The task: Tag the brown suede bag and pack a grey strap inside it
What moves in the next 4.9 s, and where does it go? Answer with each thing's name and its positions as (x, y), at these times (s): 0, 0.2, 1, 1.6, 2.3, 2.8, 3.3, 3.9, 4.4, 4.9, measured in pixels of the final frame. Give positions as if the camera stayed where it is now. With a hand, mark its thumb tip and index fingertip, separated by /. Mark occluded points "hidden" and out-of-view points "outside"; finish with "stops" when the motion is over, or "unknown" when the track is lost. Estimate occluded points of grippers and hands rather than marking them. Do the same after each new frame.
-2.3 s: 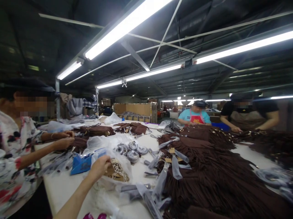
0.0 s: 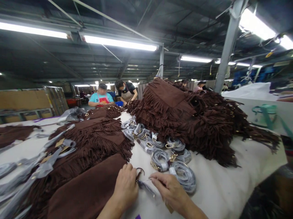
brown paper hang tag with string: (168, 206) (168, 200) hidden hidden outside outside outside hidden hidden hidden
brown suede zip bag: (89, 192) (88, 191) (95, 190) (101, 199) (102, 195) (98, 193) (95, 194) (96, 191) (94, 192) (90, 195)
left hand: (134, 183)/(137, 178) (134, 182)/(138, 181) (102, 205)/(118, 183) outside outside outside outside outside outside outside
right hand: (151, 179)/(151, 189) (151, 174)/(153, 184) (142, 188)/(146, 197) (137, 193)/(139, 198) outside outside outside outside outside outside

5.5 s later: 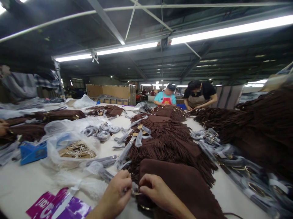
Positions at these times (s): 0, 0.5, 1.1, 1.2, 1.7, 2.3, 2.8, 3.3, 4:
brown paper hang tag with string: hidden (146, 203) (145, 205) (145, 206) (146, 207) (144, 208) (136, 208) (123, 210) (105, 213)
left hand: (130, 189)/(130, 195) (138, 176)/(136, 180) (140, 183)/(133, 191) (138, 183)/(132, 190) (139, 182)/(135, 191) (136, 182)/(133, 186) (131, 179)/(128, 180) (138, 188)/(140, 193) (94, 166)/(97, 163)
right hand: (143, 187)/(140, 190) (137, 180)/(139, 188) (139, 181)/(141, 188) (139, 181)/(142, 188) (139, 180)/(142, 188) (140, 182)/(141, 187) (137, 217)/(130, 209) (138, 191)/(134, 195) (147, 196)/(141, 197)

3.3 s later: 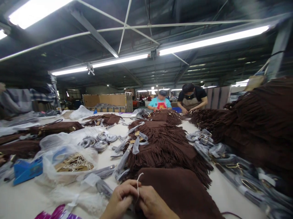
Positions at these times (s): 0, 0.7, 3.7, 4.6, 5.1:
left hand: (136, 196)/(138, 201) (91, 177)/(95, 175) (181, 186)/(183, 192) (172, 194)/(177, 204) (151, 196)/(163, 183)
right hand: (136, 199)/(132, 204) (146, 204)/(140, 206) unknown

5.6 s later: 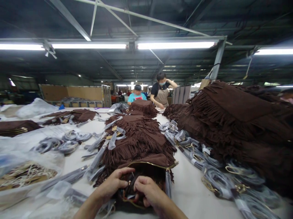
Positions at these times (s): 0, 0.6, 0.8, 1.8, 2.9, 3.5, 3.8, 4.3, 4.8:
brown suede zip bag: (142, 179) (144, 181) (143, 179) hidden hidden (155, 176) stops
coiled grey strap with gold clasps: hidden hidden hidden hidden (165, 144) (112, 179) (111, 180) (119, 170) (115, 175)
left hand: (126, 188)/(135, 172) (130, 194)/(134, 190) (128, 194)/(134, 186) unknown
right hand: (134, 185)/(134, 189) (138, 185)/(139, 191) (142, 193)/(145, 200) unknown

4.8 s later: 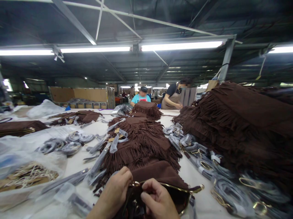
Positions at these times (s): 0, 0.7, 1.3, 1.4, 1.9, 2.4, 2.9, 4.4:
brown suede zip bag: (157, 186) (157, 184) (157, 185) (158, 185) (156, 185) (156, 186) (156, 187) (154, 192)
coiled grey strap with gold clasps: (115, 181) (122, 186) (117, 184) (117, 184) (117, 185) (118, 187) (117, 187) (117, 193)
left hand: (129, 178)/(132, 188) (120, 184)/(123, 189) (141, 178)/(138, 190) (143, 184)/(139, 192) (142, 189)/(142, 187) (143, 191)/(141, 189) (142, 194)/(139, 193) (100, 162)/(101, 162)
right hand: (138, 192)/(142, 192) (147, 181)/(147, 187) (145, 183)/(146, 188) (144, 183)/(147, 187) (144, 184)/(148, 188) (144, 187)/(148, 190) (147, 194)/(147, 199) (122, 183)/(124, 176)

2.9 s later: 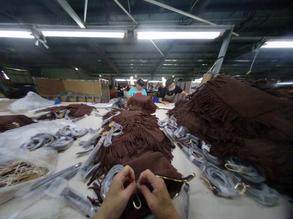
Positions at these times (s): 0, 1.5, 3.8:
brown suede zip bag: (150, 178) (148, 182) (142, 189)
left hand: (136, 185)/(133, 184) (92, 157)/(93, 157) (189, 205)/(182, 182)
right hand: (141, 185)/(142, 189) (116, 175)/(119, 169) unknown

